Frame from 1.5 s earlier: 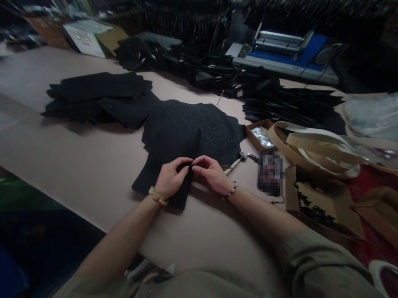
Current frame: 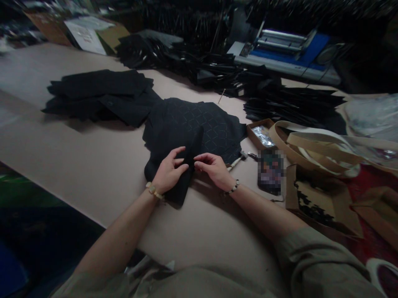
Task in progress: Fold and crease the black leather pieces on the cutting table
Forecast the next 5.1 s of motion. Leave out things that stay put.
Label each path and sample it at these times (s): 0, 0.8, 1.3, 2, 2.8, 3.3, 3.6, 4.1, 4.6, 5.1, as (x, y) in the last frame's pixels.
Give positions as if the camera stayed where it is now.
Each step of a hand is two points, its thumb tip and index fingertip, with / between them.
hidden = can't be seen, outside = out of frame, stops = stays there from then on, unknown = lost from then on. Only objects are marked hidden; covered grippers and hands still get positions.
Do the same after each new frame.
left hand: (191, 165)/(188, 151) (192, 165)/(194, 162) (191, 164)/(193, 161) (191, 164)/(190, 163) (191, 164)/(191, 163) (191, 164)/(191, 164) (191, 164)/(191, 164) (189, 164)/(190, 164) (191, 166)/(193, 166) (191, 166)/(193, 166)

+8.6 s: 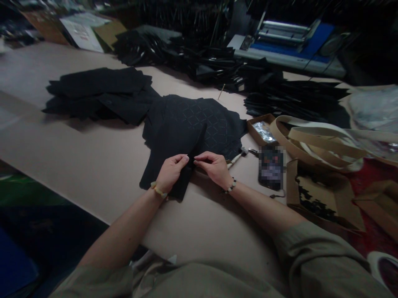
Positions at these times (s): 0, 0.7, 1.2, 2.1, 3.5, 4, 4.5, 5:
black leather piece: (173, 155) (173, 157) (169, 156) (172, 154) (171, 155) (171, 157) (169, 154) (89, 60)
left hand: (191, 156)/(192, 159) (194, 161)/(193, 160) (191, 166)/(191, 164) (183, 171)/(180, 173) (184, 176)/(184, 172) (185, 177)/(186, 174) (180, 175)/(178, 176) (101, 96)/(96, 96)
right hand: (194, 161)/(194, 159) (194, 162)/(194, 160) (193, 165)/(191, 156) (190, 169)/(190, 167) (188, 174)/(187, 171) (188, 174)/(193, 177) (189, 175)/(186, 170) (187, 178)/(181, 176)

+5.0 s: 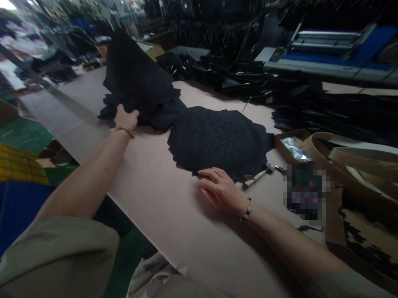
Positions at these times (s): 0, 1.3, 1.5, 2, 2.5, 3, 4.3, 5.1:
black leather piece: hidden (170, 111) (130, 94) (178, 139) (180, 145) (183, 145) (193, 147) (190, 148)
left hand: (140, 108)/(137, 107) (150, 94)/(148, 102) (110, 72)/(109, 70) (188, 146)/(191, 134) (199, 157)/(202, 153) (202, 163)/(205, 157) (202, 165)/(202, 164) (199, 160)/(198, 155)

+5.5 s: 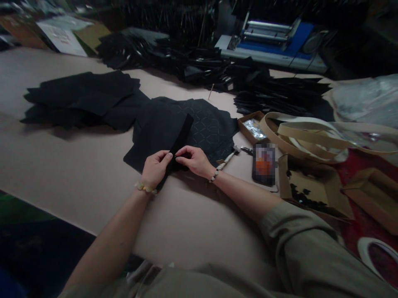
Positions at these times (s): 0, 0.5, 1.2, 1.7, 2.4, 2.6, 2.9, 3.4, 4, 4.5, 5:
left hand: (173, 153)/(174, 153) (171, 153)/(172, 154) (171, 153)/(173, 151) (172, 154)/(174, 152) (175, 156)/(176, 155) (176, 156)/(176, 155) (177, 157)/(176, 154) (179, 157)/(178, 154) (173, 160)/(174, 157) (173, 163)/(173, 160) (172, 164)/(169, 164)
right hand: (176, 158)/(176, 156) (176, 158)/(176, 157) (176, 156)/(177, 154) (176, 156)/(177, 153) (176, 156)/(176, 154) (176, 155)/(176, 153) (177, 155)/(177, 153) (177, 156)/(177, 154) (175, 158)/(174, 146) (174, 163)/(177, 161) (173, 164)/(178, 161)

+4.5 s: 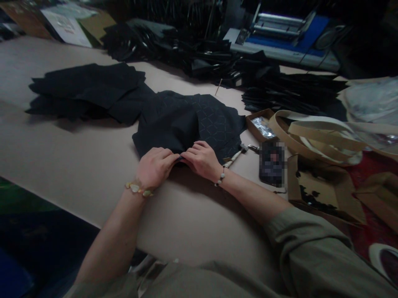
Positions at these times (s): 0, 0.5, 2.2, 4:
black leather piece: (168, 137) (170, 137) (115, 46) hidden
left hand: (179, 160)/(179, 157) (178, 161)/(175, 161) (138, 89)/(137, 91) outside
right hand: (180, 160)/(182, 158) (179, 161)/(183, 158) (175, 174)/(168, 169) unknown

